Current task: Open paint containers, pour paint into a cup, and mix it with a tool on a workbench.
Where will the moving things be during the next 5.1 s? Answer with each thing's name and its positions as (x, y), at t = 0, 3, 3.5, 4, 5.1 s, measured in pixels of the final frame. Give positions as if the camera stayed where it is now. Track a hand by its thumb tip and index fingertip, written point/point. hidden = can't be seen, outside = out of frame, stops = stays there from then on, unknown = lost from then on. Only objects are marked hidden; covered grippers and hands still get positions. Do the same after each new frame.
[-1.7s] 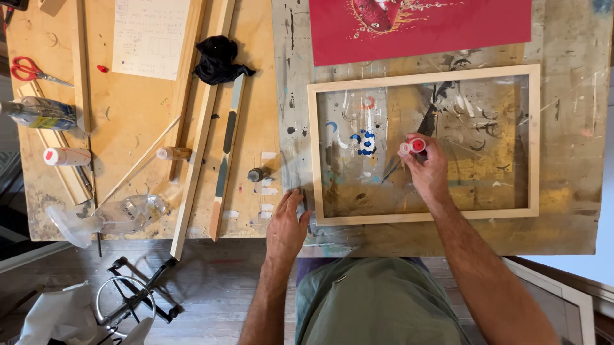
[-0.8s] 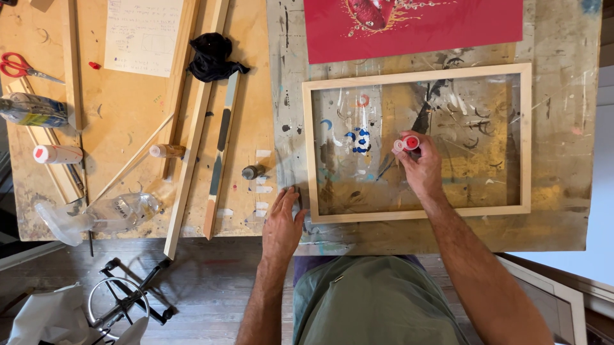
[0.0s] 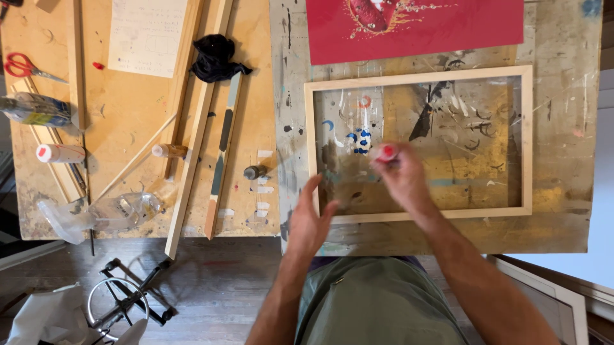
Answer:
small red paint bottle with flip cap: (389, 155) hidden hidden (236, 122) (236, 122)
red paint jar: hidden hidden outside outside (441, 243)
black jar lid: hidden hidden outside outside (437, 235)

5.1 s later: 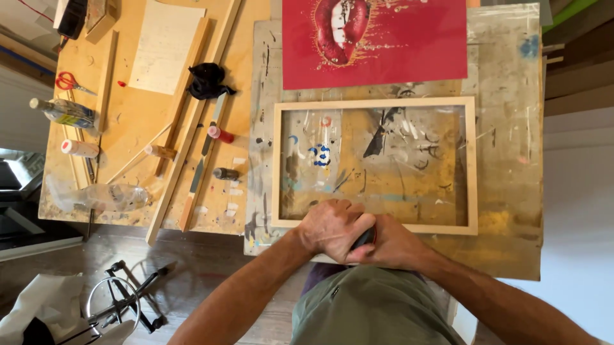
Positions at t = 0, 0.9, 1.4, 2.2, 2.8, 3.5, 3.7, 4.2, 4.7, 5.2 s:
red paint jar: (366, 245) (389, 176) (389, 185) (381, 194) (372, 197) (372, 183) (371, 182) (374, 188) (377, 181) (378, 182)
black jar lid: (363, 238) (386, 170) (386, 180) (374, 192) (365, 195) (328, 181) stops
white inner jar seal stained red: hidden hidden hidden hidden hidden (371, 180) (370, 180) (371, 185) (374, 175) (345, 151)
left hand: (373, 247)/(371, 220) (398, 176)/(375, 170) (398, 184)/(376, 175) (384, 199)/(371, 182) (374, 200)/(364, 181) (315, 159)/(330, 177) (319, 164)/(323, 168) (360, 198)/(377, 172) (367, 184)/(366, 182) (336, 156)/(334, 155)
right hand: (359, 258)/(357, 239) (372, 196)/(378, 172) (378, 200)/(376, 180) (366, 218)/(360, 197) (355, 215)/(351, 195) (353, 193)/(369, 166) (356, 193)/(369, 168) (360, 194)/(366, 170) (361, 197)/(371, 169) (368, 198)/(373, 170)

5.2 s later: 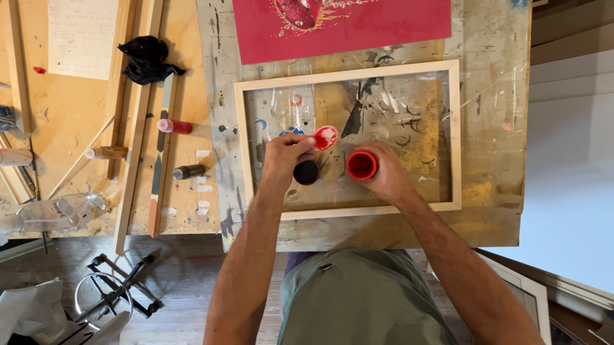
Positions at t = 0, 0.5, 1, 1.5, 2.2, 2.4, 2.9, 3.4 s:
red paint jar: (363, 165) (365, 163) (370, 159) (366, 146) (373, 144) (379, 141) (435, 99) (480, 38)
white inner jar seal stained red: (325, 138) (309, 147) stops
left hand: (316, 144)/(313, 142) (302, 147)/(296, 143) (274, 174)/(279, 175) (269, 182)/(281, 193) (283, 184)/(283, 184) (282, 185)/(283, 186) (290, 196)/(295, 192) (286, 221)/(289, 215)
right hand: (353, 182)/(356, 152) (353, 180)/(359, 149) (352, 172)/(365, 141) (349, 158)/(365, 129) (358, 153)/(373, 128) (367, 149)/(380, 126) (431, 111)/(437, 80) (482, 59)/(482, 21)

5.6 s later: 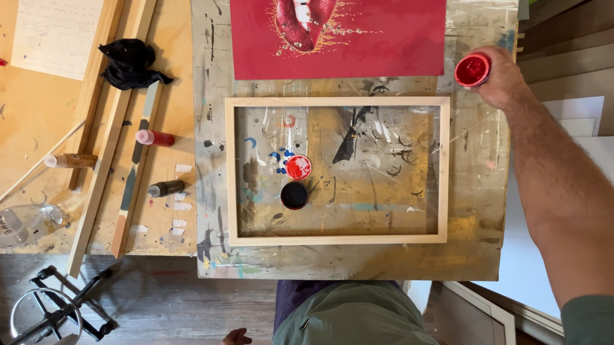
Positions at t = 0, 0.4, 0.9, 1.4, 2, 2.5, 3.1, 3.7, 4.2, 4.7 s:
small red paint bottle with flip cap: (154, 138) (154, 138) (154, 138) (154, 138) (157, 132) (199, 185) (268, 190) (269, 230) (286, 238) (292, 223)
red paint jar: (473, 71) (471, 72) (439, 87) (360, 176) (359, 167) stops
left hand: (244, 328)/(245, 325) (249, 321)/(249, 321) (265, 301)/(265, 318) (209, 278)/(200, 284) (163, 144)/(136, 111) (187, 188)/(181, 163) (207, 201)/(208, 201) (257, 240)/(257, 223) (274, 245)/(274, 228) (271, 245)/(278, 243)
right hand: (465, 94)/(473, 54) (461, 95)/(470, 58) (422, 101)/(438, 67) (347, 189)/(368, 164) (355, 190)/(387, 175) (247, 224)/(269, 193) (274, 185)/(243, 181) (253, 242)/(262, 228) (266, 253)/(271, 242) (277, 234)/(279, 226)

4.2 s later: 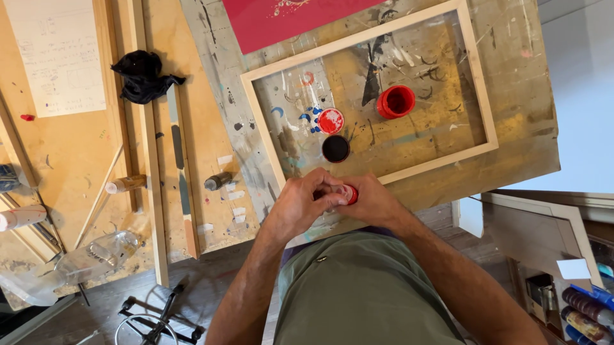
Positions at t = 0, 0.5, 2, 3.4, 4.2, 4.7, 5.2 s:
small red paint bottle with flip cap: (346, 195) (343, 182) (224, 204) stops
red paint jar: (395, 103) (395, 103) (395, 103) (101, 328) (114, 319) (109, 314) (109, 311)
clear plastic spray bottle: (77, 265) (77, 265) (77, 265) (173, 307) (190, 298) (183, 298) (183, 296)
left hand: (345, 198)/(338, 184) (344, 197)/(350, 194) (209, 255)/(205, 262) (130, 312)/(90, 310) (142, 305)/(105, 300) (137, 301)/(101, 294) (135, 299)/(101, 291)
right hand: (335, 211)/(336, 200) (337, 194)/(336, 186) (377, 114)/(402, 85) outside/(116, 337) (142, 332)/(155, 320) (128, 336)/(144, 316) (133, 327)/(140, 318)

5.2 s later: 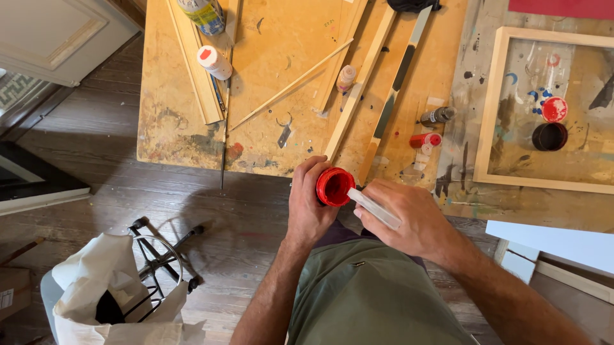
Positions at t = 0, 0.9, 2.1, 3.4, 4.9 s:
right hand: (361, 213)/(363, 208) (354, 208)/(360, 219) stops

